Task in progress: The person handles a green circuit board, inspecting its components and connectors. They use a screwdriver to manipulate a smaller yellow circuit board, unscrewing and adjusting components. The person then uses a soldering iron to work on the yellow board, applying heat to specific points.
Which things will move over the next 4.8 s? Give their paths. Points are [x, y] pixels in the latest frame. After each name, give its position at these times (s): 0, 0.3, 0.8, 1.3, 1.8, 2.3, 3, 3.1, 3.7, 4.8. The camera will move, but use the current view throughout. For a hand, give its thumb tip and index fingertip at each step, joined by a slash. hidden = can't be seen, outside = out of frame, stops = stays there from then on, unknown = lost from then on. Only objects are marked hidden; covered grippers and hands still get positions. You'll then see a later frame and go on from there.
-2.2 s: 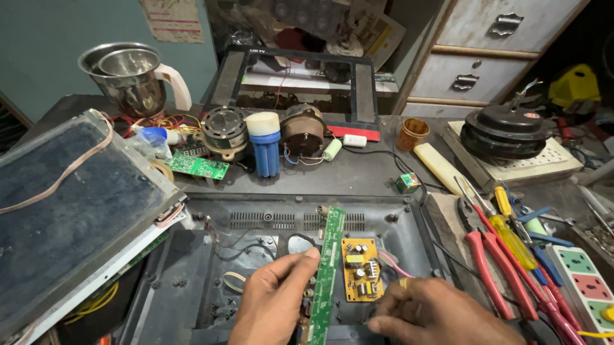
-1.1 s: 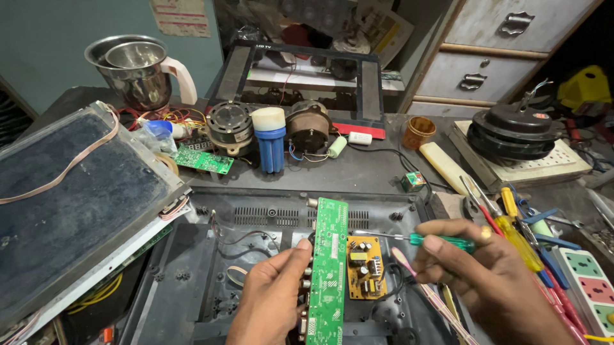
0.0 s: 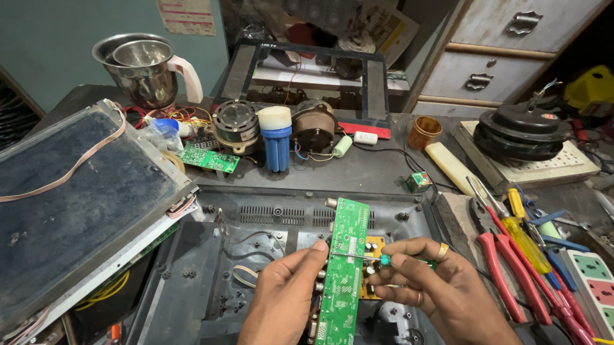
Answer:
long green circuit board: [342, 275] [342, 274] [342, 274] [354, 275] [358, 275] [367, 277] [374, 276] [375, 276] [370, 275] [362, 275]
green-handled screwdriver: [386, 260] [421, 266] [425, 332] stops
left hand: [322, 240]/[344, 258] [323, 243]/[339, 252] [329, 247]/[339, 250] [339, 253]/[348, 255] [341, 256]/[351, 256] [353, 268]/[365, 258] [364, 285]/[367, 262] [365, 286]/[367, 263] [358, 270]/[365, 252] [348, 263]/[362, 252]
right hand: [406, 257]/[392, 256] [431, 258]/[426, 260] [413, 296]/[414, 286] [367, 288]/[365, 252] [362, 295]/[359, 250] [373, 302]/[363, 255] [401, 292]/[387, 270] [400, 298]/[386, 278] [388, 289]/[364, 262] [368, 285]/[364, 259]

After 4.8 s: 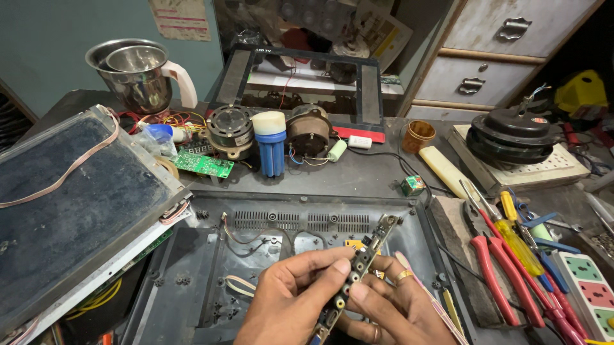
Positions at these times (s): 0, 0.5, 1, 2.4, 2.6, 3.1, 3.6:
long green circuit board: [355, 278] [356, 282] [358, 284] [354, 285] [351, 283] [355, 287] [362, 255]
left hand: [341, 266]/[355, 255] [339, 260]/[353, 258] [336, 258]/[354, 264] [334, 260]/[351, 266] [330, 257]/[347, 265] [335, 259]/[357, 271] [319, 238]/[317, 244]
right hand: [361, 288]/[358, 262] [357, 284]/[368, 275] [355, 285]/[379, 279] [366, 280]/[366, 275] [364, 274]/[363, 281] [405, 249]/[407, 233] [439, 238]/[429, 233]

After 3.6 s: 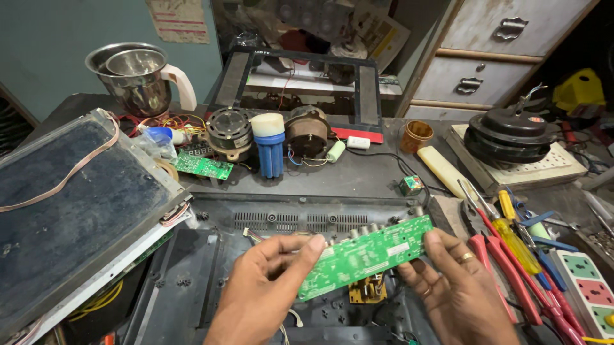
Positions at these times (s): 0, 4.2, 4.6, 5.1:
long green circuit board: [361, 257] [340, 287] [336, 287] [330, 290]
left hand: [317, 241]/[315, 247] [283, 284]/[260, 255] [293, 311]/[273, 277] [287, 315]/[271, 281]
right hand: [436, 240]/[426, 235] [362, 294]/[362, 259] [384, 305]/[387, 263] [382, 310]/[382, 261]

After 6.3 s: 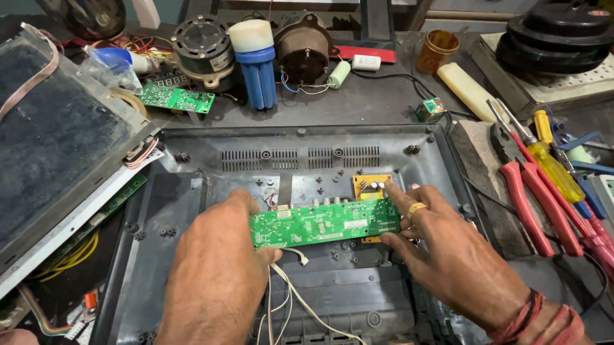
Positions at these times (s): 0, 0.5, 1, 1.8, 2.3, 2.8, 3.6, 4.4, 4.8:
long green circuit board: [323, 222] [324, 224] [320, 224] [323, 222] [319, 222] [280, 189] [277, 199] stops
green-handled screwdriver: hidden hidden [433, 285] [433, 285] [433, 285] [433, 285] [433, 285] [447, 232] [453, 207]
pink and white ribbon cable: hidden hidden hidden hidden hidden hidden [426, 187] [443, 178] [442, 182]
left hand: [272, 254]/[248, 219] [273, 255]/[248, 217] [271, 256]/[247, 216] [274, 255]/[249, 215] [273, 255]/[245, 213] [246, 230]/[206, 200] [362, 263]/[354, 220] [419, 290]/[384, 240] [424, 278]/[389, 247]
right hand: [386, 241]/[388, 183] [388, 241]/[390, 181] [393, 240]/[387, 181] [394, 238]/[391, 181] [394, 239]/[390, 180] [389, 241]/[398, 190] [422, 224]/[423, 215] [451, 226]/[439, 208] [433, 214]/[449, 197]

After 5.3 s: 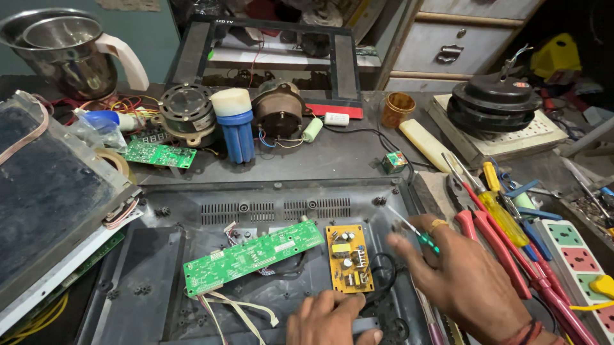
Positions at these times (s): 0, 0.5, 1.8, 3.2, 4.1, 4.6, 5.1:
long green circuit board: [252, 257] [252, 257] [266, 271] [259, 276] stops
green-handled screwdriver: [425, 240] [417, 238] [373, 238] [386, 208] [371, 199] [377, 206] [375, 207]
left hand: [380, 339]/[361, 298] [320, 295]/[308, 263] [264, 298]/[239, 262] [347, 326]/[337, 281] [354, 323]/[349, 308] stops
right hand: [401, 241]/[416, 228] [397, 244]/[405, 230] [368, 249]/[376, 212] [380, 224]/[382, 176] [372, 213]/[368, 169] [383, 210]/[384, 170] [381, 208]/[377, 170]

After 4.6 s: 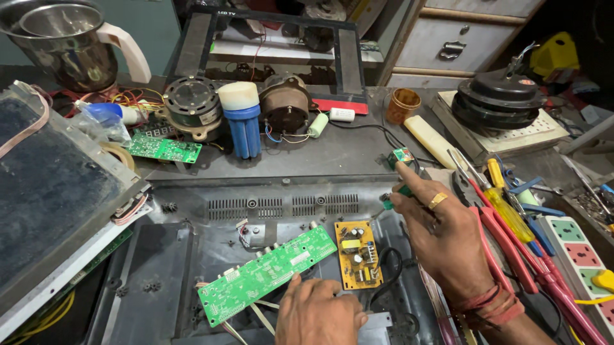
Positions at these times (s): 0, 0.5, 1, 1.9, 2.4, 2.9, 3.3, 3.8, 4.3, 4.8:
green-handled screwdriver: [390, 202] [387, 203] [388, 201] [385, 202] [385, 203] [408, 220] [392, 228] [391, 226] [398, 228] [391, 259]
left hand: [364, 323]/[356, 307] [362, 320]/[356, 306] [363, 321]/[355, 306] [363, 323]/[356, 307] [364, 322]/[356, 308] [366, 324]/[356, 307] [366, 326]/[357, 308] [368, 326]/[359, 310] [368, 326]/[358, 310] [350, 308]/[347, 289]
right hand: [396, 207]/[398, 165] [394, 204]/[391, 165] [397, 203]/[392, 169] [397, 203]/[391, 178] [398, 204]/[391, 175] [384, 213]/[384, 202] [372, 228]/[374, 222] [377, 229]/[374, 220] [384, 224]/[382, 212] [354, 271]/[382, 242]

